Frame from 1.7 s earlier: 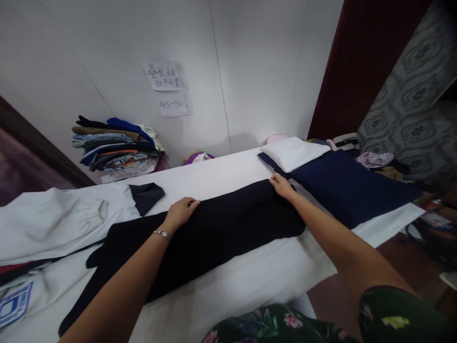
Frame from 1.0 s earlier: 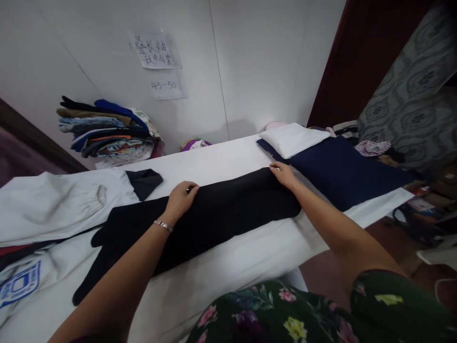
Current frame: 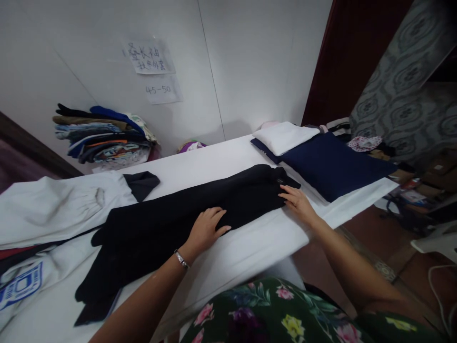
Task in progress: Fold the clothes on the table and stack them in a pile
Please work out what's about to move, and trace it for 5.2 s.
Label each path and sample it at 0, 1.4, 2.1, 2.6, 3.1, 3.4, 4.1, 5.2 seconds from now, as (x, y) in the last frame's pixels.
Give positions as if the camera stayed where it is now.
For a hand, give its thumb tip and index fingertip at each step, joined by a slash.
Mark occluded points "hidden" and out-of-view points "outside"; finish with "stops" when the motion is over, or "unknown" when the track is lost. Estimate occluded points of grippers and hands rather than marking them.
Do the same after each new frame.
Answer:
left hand: (229, 226)/(227, 212) (210, 220)/(212, 209) (215, 216)/(209, 199) (214, 215)/(208, 200) (189, 210)/(182, 200) (189, 210)/(182, 200) (182, 208)/(175, 201) (184, 206)/(175, 200)
right hand: (286, 199)/(277, 195) (260, 205)/(257, 190) (239, 192)/(241, 180) (247, 184)/(250, 177) (242, 180)/(247, 176) (224, 190)/(227, 185) (236, 175)/(236, 174) (262, 166)/(264, 161)

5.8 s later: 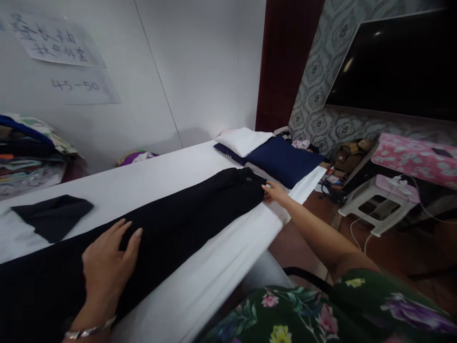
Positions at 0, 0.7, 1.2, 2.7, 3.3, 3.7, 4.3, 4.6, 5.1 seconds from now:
black garment: (168, 232) (158, 230) (149, 237) (186, 227) (186, 227) (183, 232) (175, 244) (174, 246) (170, 246)
left hand: (141, 231)/(138, 218) (176, 242)/(175, 225) (176, 242)/(175, 225) outside/(78, 309) outside/(31, 333) outside (31, 284)/(28, 284) (20, 279)/(13, 291) outside
right hand: (262, 186)/(264, 183) (263, 188)/(262, 180) (261, 195)/(251, 184) (237, 213)/(223, 207) (232, 223)/(219, 211) (195, 220)/(185, 207) (179, 216)/(174, 206) (163, 205)/(163, 197) (168, 204)/(173, 203)

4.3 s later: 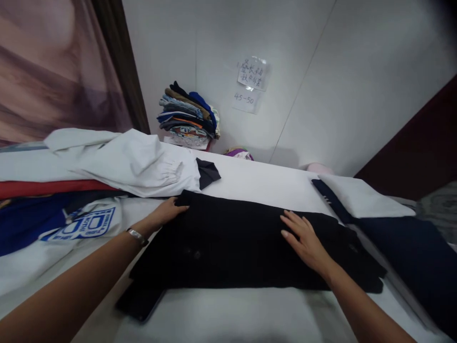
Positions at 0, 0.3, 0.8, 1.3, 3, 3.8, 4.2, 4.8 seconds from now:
black garment: (246, 243) (245, 244) (246, 243) (248, 242) hidden (248, 231) (285, 231) (316, 247)
left hand: (192, 206)/(188, 202) (191, 199)/(184, 202) (187, 194)/(178, 205) (195, 192)/(192, 196) unknown
right hand: (282, 233)/(277, 218) (266, 209)/(265, 200) (267, 211)/(266, 210) (270, 210)/(269, 204) (236, 250)/(235, 222) (271, 218)/(269, 202) (282, 224)/(276, 208) (381, 228)/(358, 213)

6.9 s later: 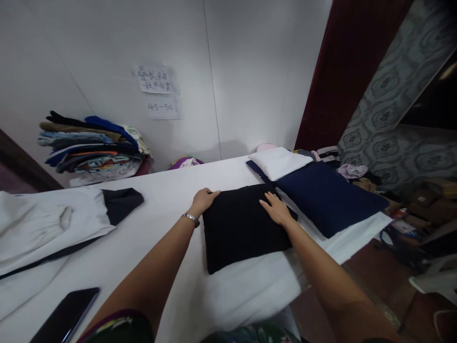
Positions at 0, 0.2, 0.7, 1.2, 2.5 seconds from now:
left hand: (218, 192)/(213, 198) (219, 199)/(212, 204) (244, 215)/(237, 201) (244, 219)/(236, 205) (220, 251)/(213, 233)
right hand: (260, 201)/(264, 194) (261, 201)/(264, 195) (261, 201)/(265, 194) (246, 196)/(250, 191) (267, 248)/(258, 231)

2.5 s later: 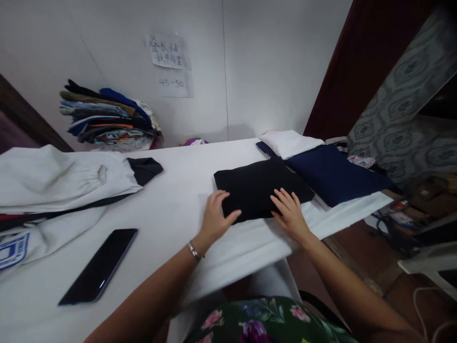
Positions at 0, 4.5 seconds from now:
black garment: (259, 189) (339, 157)
left hand: (237, 207)/(230, 193) (322, 153)/(312, 162)
right hand: (276, 211)/(269, 197) (363, 151)/(372, 144)

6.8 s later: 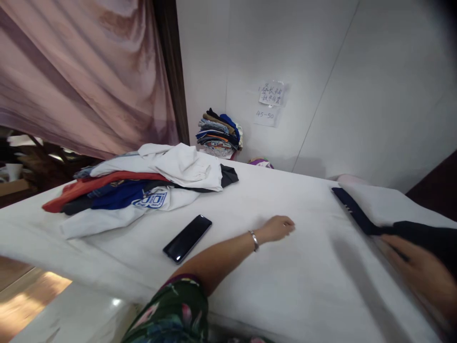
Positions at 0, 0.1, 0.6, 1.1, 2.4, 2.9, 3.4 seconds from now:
white shirt with denim trim: (175, 165) (175, 165) (175, 165) (181, 163) (237, 198) (258, 213) (315, 227)
left hand: (293, 229)/(293, 228) (267, 209)/(268, 209) (190, 178)/(186, 164) (187, 156)/(188, 161) (364, 245)/(350, 251) (349, 273)/(353, 263) (280, 217)/(282, 198)

